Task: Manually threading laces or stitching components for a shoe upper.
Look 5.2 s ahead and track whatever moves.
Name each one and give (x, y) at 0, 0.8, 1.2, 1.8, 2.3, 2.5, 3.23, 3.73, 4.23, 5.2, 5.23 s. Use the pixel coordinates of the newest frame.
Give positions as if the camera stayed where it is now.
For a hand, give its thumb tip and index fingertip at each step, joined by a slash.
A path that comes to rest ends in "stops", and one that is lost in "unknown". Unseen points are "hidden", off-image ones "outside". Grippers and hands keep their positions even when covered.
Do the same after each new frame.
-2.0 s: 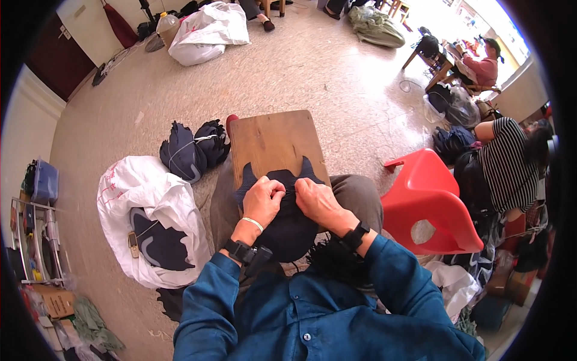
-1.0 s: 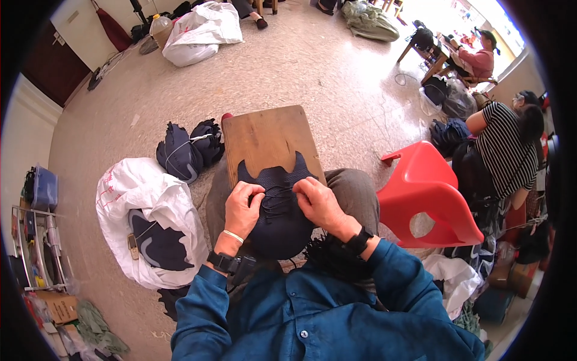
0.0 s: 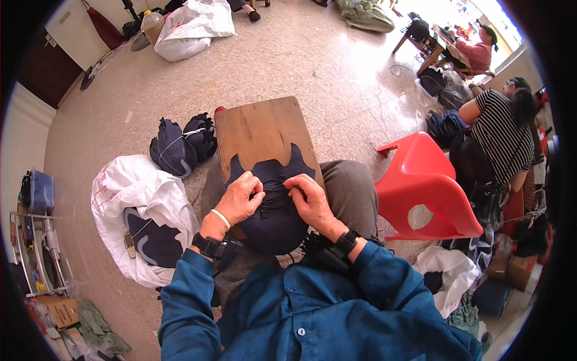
left hand: (262, 194)/(257, 193) (256, 199)/(256, 195) (257, 198)/(258, 196) (263, 206)/(260, 201) (263, 204)/(259, 204) (263, 204)/(258, 203) (264, 211)/(262, 208) (261, 215)/(261, 213) (267, 223)/(260, 217) (261, 215)/(257, 213) (261, 214)/(257, 212)
right hand: (295, 189)/(287, 183) (267, 206)/(268, 202) (268, 209)/(269, 206) (297, 201)/(296, 198) (296, 204)/(297, 199) (294, 206)/(296, 201) (275, 219)/(275, 215) (274, 221)/(274, 219) (295, 212)/(290, 207) stops

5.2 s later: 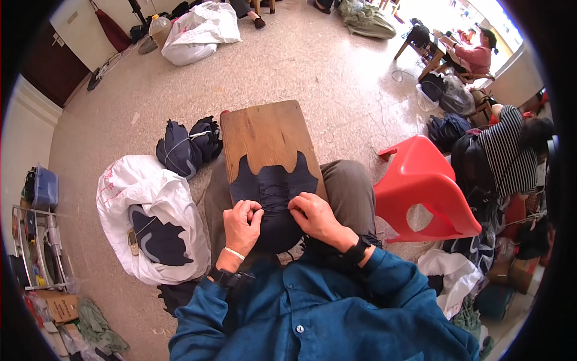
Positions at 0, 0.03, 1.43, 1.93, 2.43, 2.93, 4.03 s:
left hand: (263, 211)/(259, 209) (263, 210)/(259, 209) (263, 191)/(261, 191) (261, 196)/(255, 200) (258, 199)/(253, 201) (259, 202)/(255, 202) (284, 212)/(281, 211)
right hand: (294, 211)/(293, 207) (295, 209)/(293, 205) (300, 197)/(292, 186) (301, 199)/(293, 186) (299, 198)/(292, 187) (297, 200)/(293, 198) (297, 202)/(295, 198)

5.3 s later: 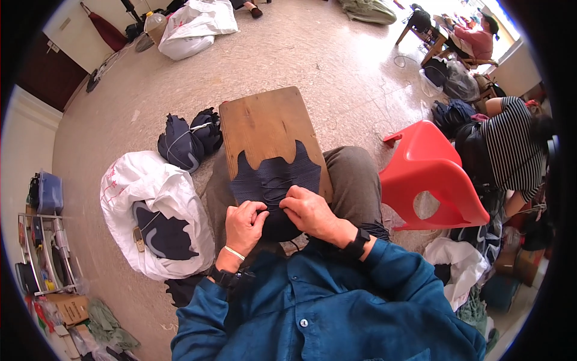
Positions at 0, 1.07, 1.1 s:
right hand: (287, 210)/(285, 207) (296, 206)/(293, 199) (297, 206)/(294, 199)

